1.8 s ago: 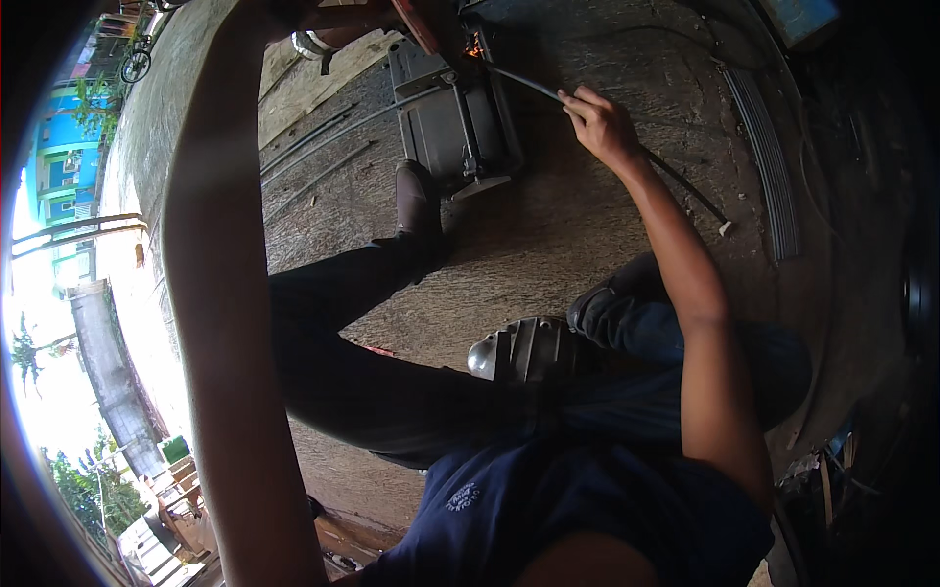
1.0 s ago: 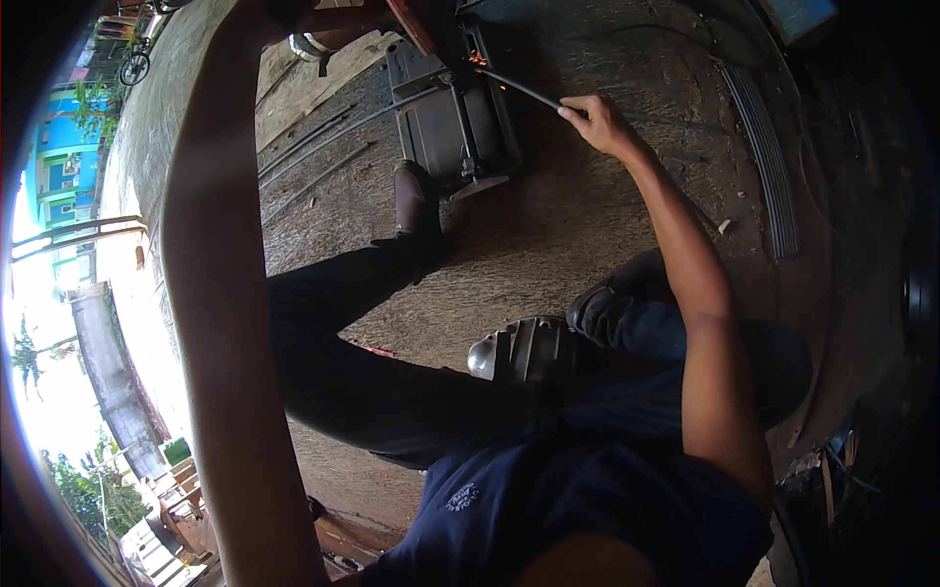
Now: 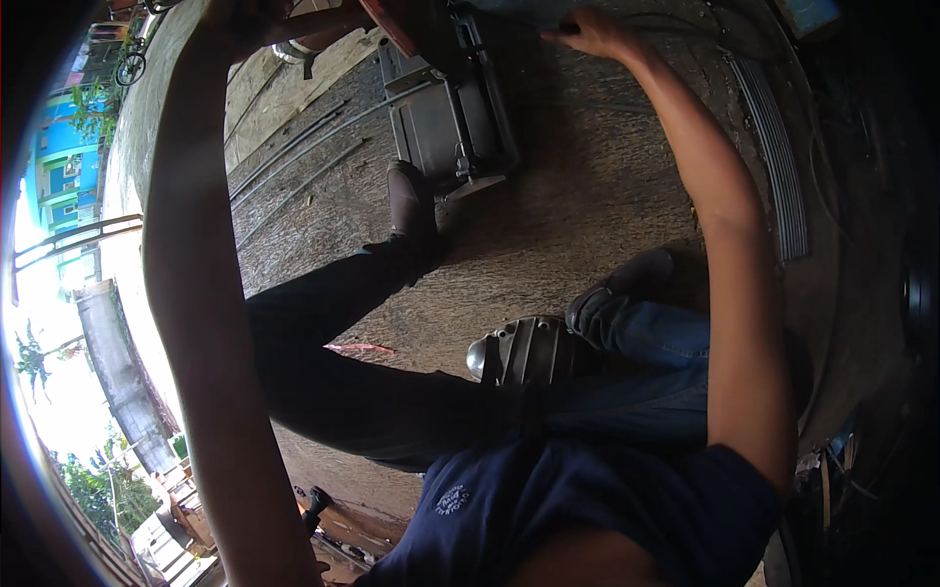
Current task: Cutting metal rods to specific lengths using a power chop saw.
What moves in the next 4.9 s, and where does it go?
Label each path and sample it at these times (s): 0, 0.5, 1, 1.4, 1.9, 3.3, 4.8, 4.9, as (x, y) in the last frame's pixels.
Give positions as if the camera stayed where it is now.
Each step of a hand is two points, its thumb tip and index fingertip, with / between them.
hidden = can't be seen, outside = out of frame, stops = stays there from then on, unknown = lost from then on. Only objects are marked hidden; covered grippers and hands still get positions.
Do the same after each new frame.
short cut metal rod: (587, 31) (588, 32) (597, 37) (644, 60) (731, 105) (608, 139) (594, 141) (594, 139)
red chop saw head: (407, 25) (408, 26) (406, 23) (397, 6) (393, 1) (412, 26) stops
right hand: (556, 35)/(580, 29) (548, 36)/(581, 25) (553, 43)/(593, 39) (615, 63)/(643, 79) (740, 89)/(731, 94) (568, 115)/(574, 127) (536, 103)/(543, 105) (538, 104)/(545, 102)

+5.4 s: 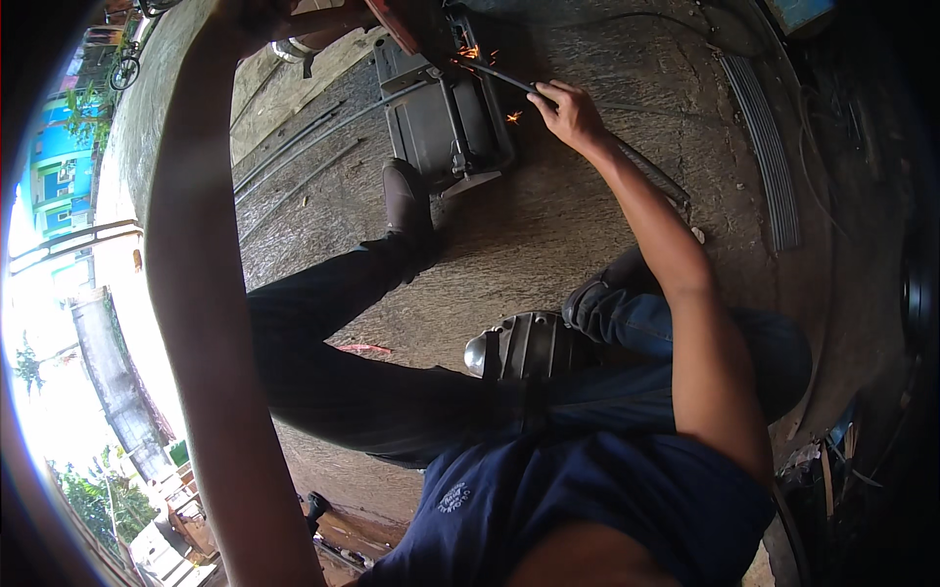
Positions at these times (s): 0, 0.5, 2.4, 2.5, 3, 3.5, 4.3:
short cut metal rod: (590, 123) (595, 123) (578, 129) (575, 131) (574, 130) (595, 73) (565, 35)
right hand: (533, 96)/(538, 88) (537, 93)/(539, 84) (527, 95)/(534, 114) (524, 96)/(531, 114) (517, 100)/(525, 113) (539, 63)/(570, 77) (514, 36)/(544, 30)

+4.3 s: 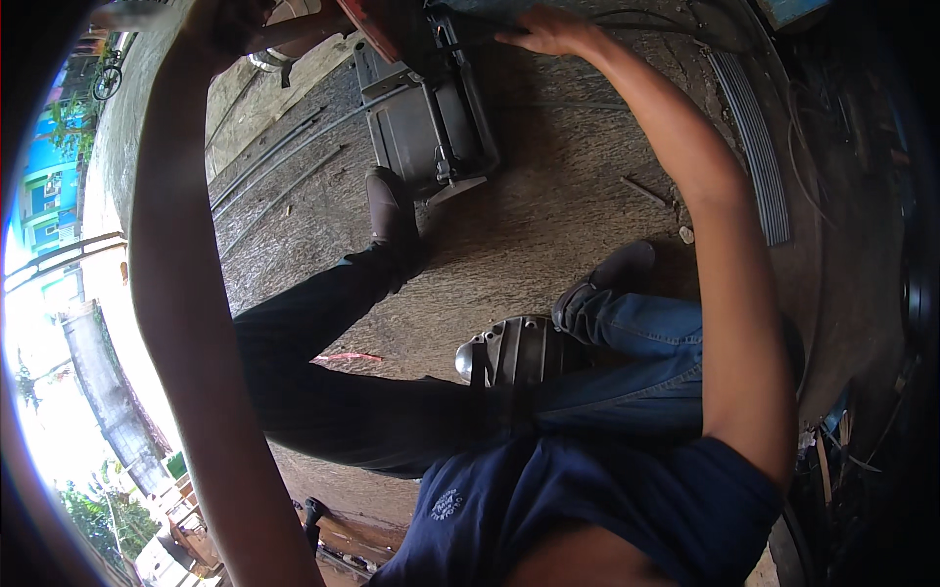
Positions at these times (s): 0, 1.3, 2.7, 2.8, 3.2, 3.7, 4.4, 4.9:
short cut metal rod: (551, 35) (589, 69) (677, 62) (720, 47) hidden (742, 59) (589, 26) (501, 13)
red chop saw head: (389, 28) (387, 28) outside outside stops
left hand: outside outside outside/(256, 6) outside/(243, 17) (200, 139)/(234, 120) (518, 100)/(561, 59) (396, 82)/(451, 58) (259, 103)/(315, 57)
right hand: (498, 37)/(528, 30) (523, 56)/(562, 70) (661, 31)/(677, 77) (698, 14)/(710, 66) unknown

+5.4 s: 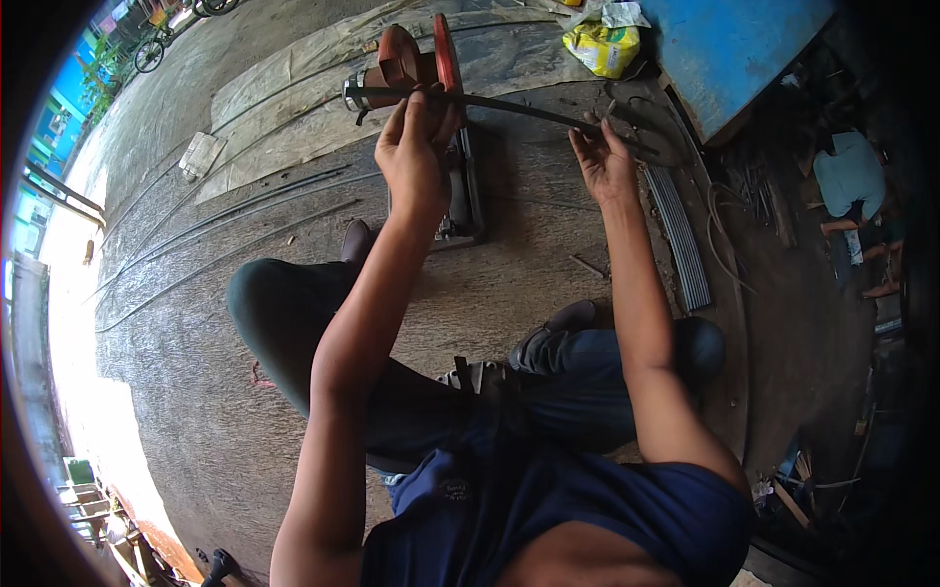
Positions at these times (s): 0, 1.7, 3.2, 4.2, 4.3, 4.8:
short cut metal rod: (507, 106) (471, 142) (515, 55) (681, 137) (695, 168) (696, 238)
red chop saw head: (438, 65) (438, 65) (438, 65) (438, 65) (438, 65) (434, 85)
left hand: (416, 96)/(428, 88) (317, 158)/(322, 155) (446, 4)/(441, 4) outside (369, 12)/(368, 1) (367, 21)/(351, 39)
right hand: (607, 122)/(593, 118) (486, 149)/(471, 138) (592, 107)/(598, 107) (668, 126)/(669, 131) (686, 159)/(688, 160) (695, 232)/(697, 230)

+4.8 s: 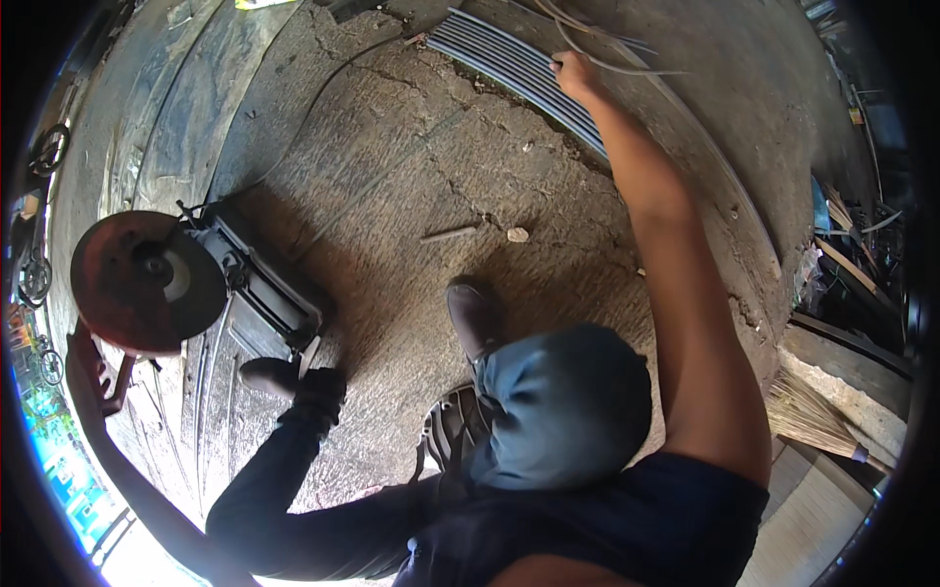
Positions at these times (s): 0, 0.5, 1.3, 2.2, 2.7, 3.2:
left hand: (70, 337)/(84, 340) (72, 361)/(81, 364) (73, 371)/(80, 372) unknown
right hand: (552, 62)/(554, 55) (552, 58)/(551, 54) (543, 57)/(542, 54) (542, 57)/(542, 60) (520, 70)/(540, 50) (447, 156)/(448, 147)

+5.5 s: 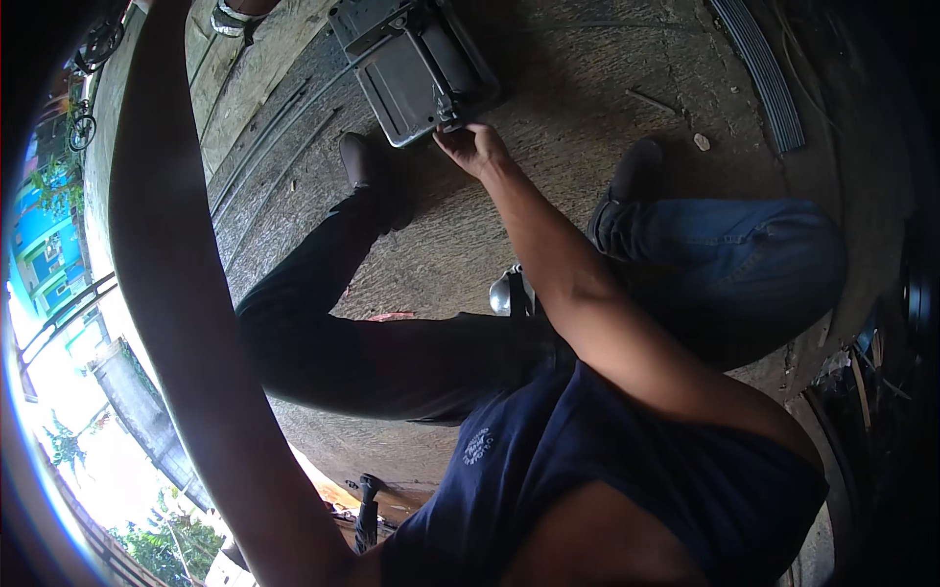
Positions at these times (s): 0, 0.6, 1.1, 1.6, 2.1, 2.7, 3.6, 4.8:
red chop saw head: hidden (259, 1) (259, 3) (259, 2) (260, 4) (260, 4) (265, 2) outside
long metal rod: (286, 125) (286, 125) (286, 125) (286, 125) (286, 125) (286, 125) (286, 125) (296, 106)
right hand: (457, 129)/(447, 129) (476, 117)/(465, 122) (504, 117)/(491, 127) (494, 123)/(475, 129) (502, 139)/(481, 142) (485, 126)/(461, 135) (516, 119)/(505, 127) (522, 107)/(513, 113)

